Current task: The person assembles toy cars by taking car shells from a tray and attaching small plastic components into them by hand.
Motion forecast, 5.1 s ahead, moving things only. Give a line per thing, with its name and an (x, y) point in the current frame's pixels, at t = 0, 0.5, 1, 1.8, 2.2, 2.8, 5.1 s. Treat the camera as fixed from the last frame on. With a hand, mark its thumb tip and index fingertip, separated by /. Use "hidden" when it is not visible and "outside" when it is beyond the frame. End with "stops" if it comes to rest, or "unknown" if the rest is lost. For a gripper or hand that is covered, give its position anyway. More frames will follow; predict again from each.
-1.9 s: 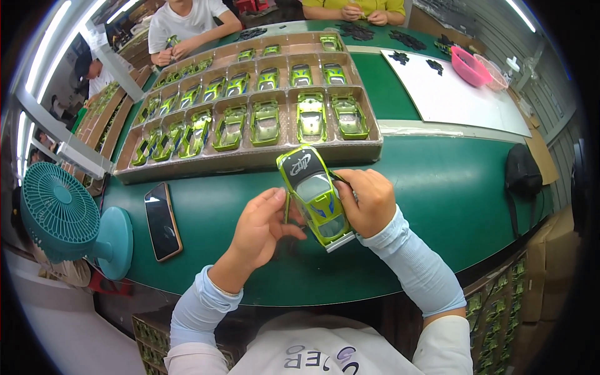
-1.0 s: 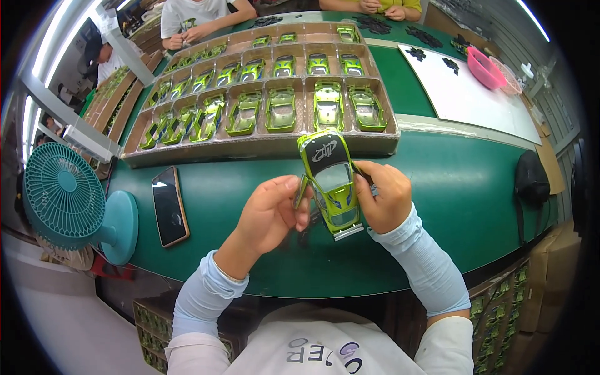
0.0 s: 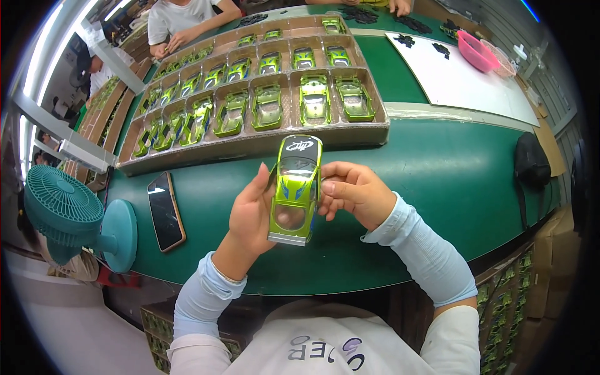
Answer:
green toy car shell: (295, 189) (293, 184) (286, 184) (305, 178) (338, 159) (124, 138) (128, 147)
green toy car shell: (169, 95) (169, 95) (169, 95) (169, 95) (169, 95) (169, 95) (282, 126)
small black plastic panel: hidden hidden hidden hidden hidden (330, 187) (342, 135)
left hand: (262, 166)/(304, 167) (258, 171)/(290, 159) (254, 175)/(282, 156) (294, 191)/(303, 170) (335, 209)/(329, 168) (128, 140)/(116, 144) (258, 120)/(281, 124)
right hand: (323, 183)/(313, 182) (327, 177)/(313, 173) (318, 199)/(307, 172) (329, 177)/(313, 163) (327, 193)/(338, 142) (322, 199)/(323, 170) (354, 141)/(349, 131)

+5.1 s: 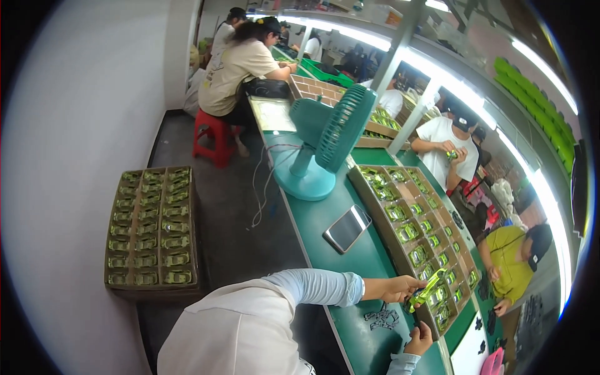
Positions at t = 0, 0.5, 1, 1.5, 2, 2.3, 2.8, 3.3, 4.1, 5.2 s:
green toy car shell: (426, 290) (432, 278) (424, 292) (416, 312) (408, 320) (406, 323) (406, 328) (407, 327) (405, 329) (410, 315)
left hand: (426, 277)/(426, 289) (429, 276)/(428, 280) (420, 290)/(422, 291) (402, 325)/(418, 311) (391, 336)/(413, 321) (390, 338)/(411, 322) (391, 340)/(411, 322) (395, 341)/(413, 322) (395, 343)/(414, 325) (416, 302)/(417, 320)
right hand: (416, 329)/(421, 323) (428, 323)/(430, 321) (424, 328)/(425, 327) (417, 325)/(420, 326) (411, 325)/(413, 327) (409, 325)/(411, 330) (408, 326)/(409, 327) (411, 326)/(414, 333) (408, 328)/(411, 329) (424, 328)/(413, 326)

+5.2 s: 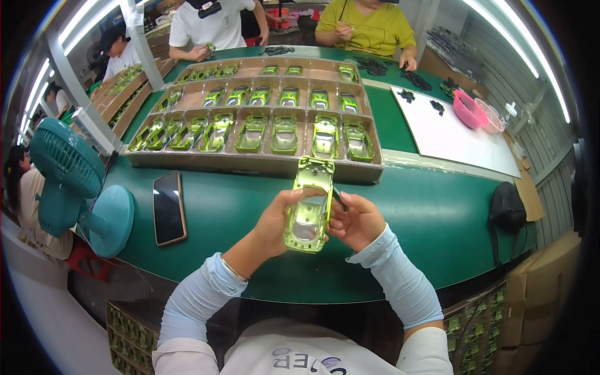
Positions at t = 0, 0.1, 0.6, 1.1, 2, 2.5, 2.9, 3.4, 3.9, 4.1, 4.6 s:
green toy car shell: (310, 205) (304, 198) (324, 239) (340, 247) (289, 181) (287, 183) (299, 208) (299, 217) stops
small black plastic panel: (339, 200) (332, 186) hidden hidden hidden hidden (308, 203) (309, 213) stops
small black plastic panel: hidden hidden hidden hidden hidden (312, 225) (341, 211) (335, 228) (333, 232) stops
left hand: (297, 188)/(330, 190) (292, 186)/(325, 187) (325, 211)/(328, 201) (329, 220)/(323, 218) (261, 160)/(299, 151) (258, 164)/(285, 156) (288, 197)/(307, 190) (286, 208)/(309, 205) (290, 217)/(307, 207) (290, 219)/(306, 206) (289, 214)/(305, 204)
right hand: (348, 191)/(334, 204) (343, 195)/(336, 198) (339, 207)/(340, 198) (347, 208)/(348, 207) (325, 203)/(324, 195) (319, 229)/(321, 223) (340, 215)/(345, 212) (337, 229)/(342, 227) stops

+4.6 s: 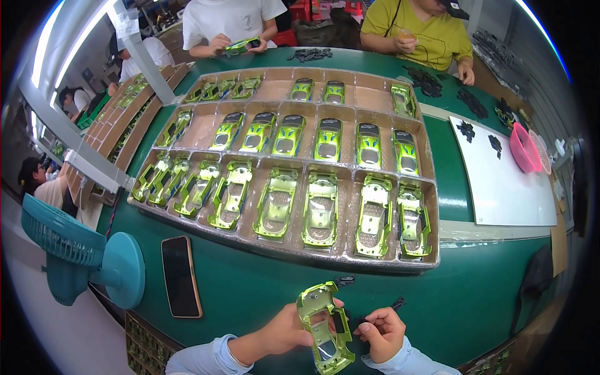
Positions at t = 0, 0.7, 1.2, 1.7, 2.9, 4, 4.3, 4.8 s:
green toy car shell: (325, 327) (318, 300) (336, 307) (312, 288) (320, 293) (316, 283) (313, 282) (300, 274)
small black plastic panel: (361, 322) (392, 296) (369, 339) (375, 324) (418, 309) (365, 311) stops
left hand: (315, 338)/(337, 300) (307, 315)/(318, 268) (334, 324)/(333, 282) (322, 308)/(297, 267) (324, 311)/(306, 268) (320, 303)/(298, 260) (315, 302)/(293, 259) (298, 293)/(277, 252)
right hand: (363, 323)/(369, 319) (391, 292)/(391, 283) (376, 313)/(382, 312) (382, 301)/(382, 292) (419, 282)/(417, 276) (371, 293)/(370, 281) (367, 286)/(370, 274) (368, 283)/(370, 274)

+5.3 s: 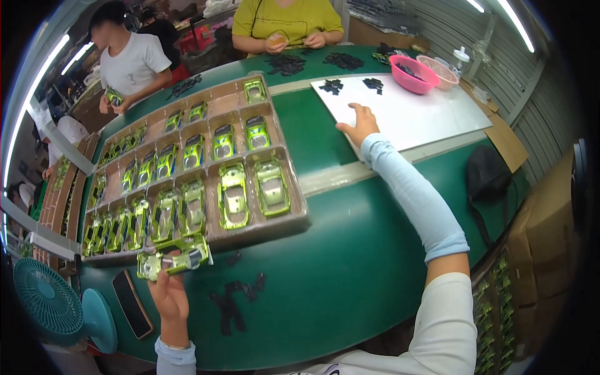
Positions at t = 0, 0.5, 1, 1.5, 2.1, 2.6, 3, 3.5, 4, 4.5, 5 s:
green toy car shell: (174, 258) (179, 266) (184, 249) (187, 236) (205, 234) (153, 237) (40, 170) (111, 224) (200, 257) (219, 267) (208, 263)
bunch of black plastic parts: (331, 86) (335, 84) (364, 119) (386, 159) (377, 192) (368, 216) (358, 225) (350, 232) (350, 237) (316, 258) (271, 282)
left hand: (162, 272)/(153, 250) (168, 283)/(162, 257) (179, 259)/(170, 242) (182, 240)/(179, 229) (199, 236)/(196, 222) (137, 234)/(146, 219) (18, 185)/(37, 178) (83, 229)/(102, 211) (166, 252)/(185, 243) (199, 272)/(209, 252) (203, 279)/(186, 251)
right hand: (340, 126)/(351, 105) (328, 88)/(330, 79) (363, 122)/(358, 117) (384, 160)/(381, 153) (374, 193)/(375, 184) (362, 219)/(366, 203) (354, 228)/(359, 215) (373, 210)/(374, 202) (342, 246)/(346, 236) (280, 219)/(278, 212) (288, 228)/(283, 218)

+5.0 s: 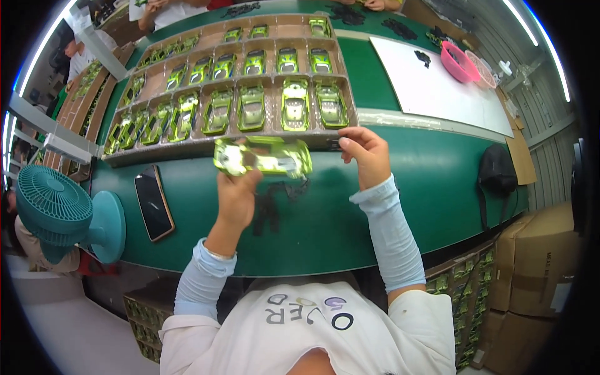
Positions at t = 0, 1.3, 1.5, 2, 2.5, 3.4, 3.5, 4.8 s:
green toy car shell: (262, 157) (224, 144) (224, 150) (195, 172) (195, 175) (194, 181) (192, 181) (186, 203)
bunch of black plastic parts: (423, 58) (423, 58) (423, 58) (419, 52) (422, 63) (427, 123) (426, 125) (390, 189)
left hand: (255, 171)/(241, 144) (206, 151)/(211, 135) (200, 158)/(211, 141) (174, 174)/(183, 153) unknown
right hand: (344, 141)/(340, 132) (367, 138)/(373, 121) (418, 85)/(426, 79) (411, 52)/(419, 44) (414, 58)/(424, 52) (429, 129)/(424, 119) (428, 132)/(423, 122) (392, 140)/(391, 133)

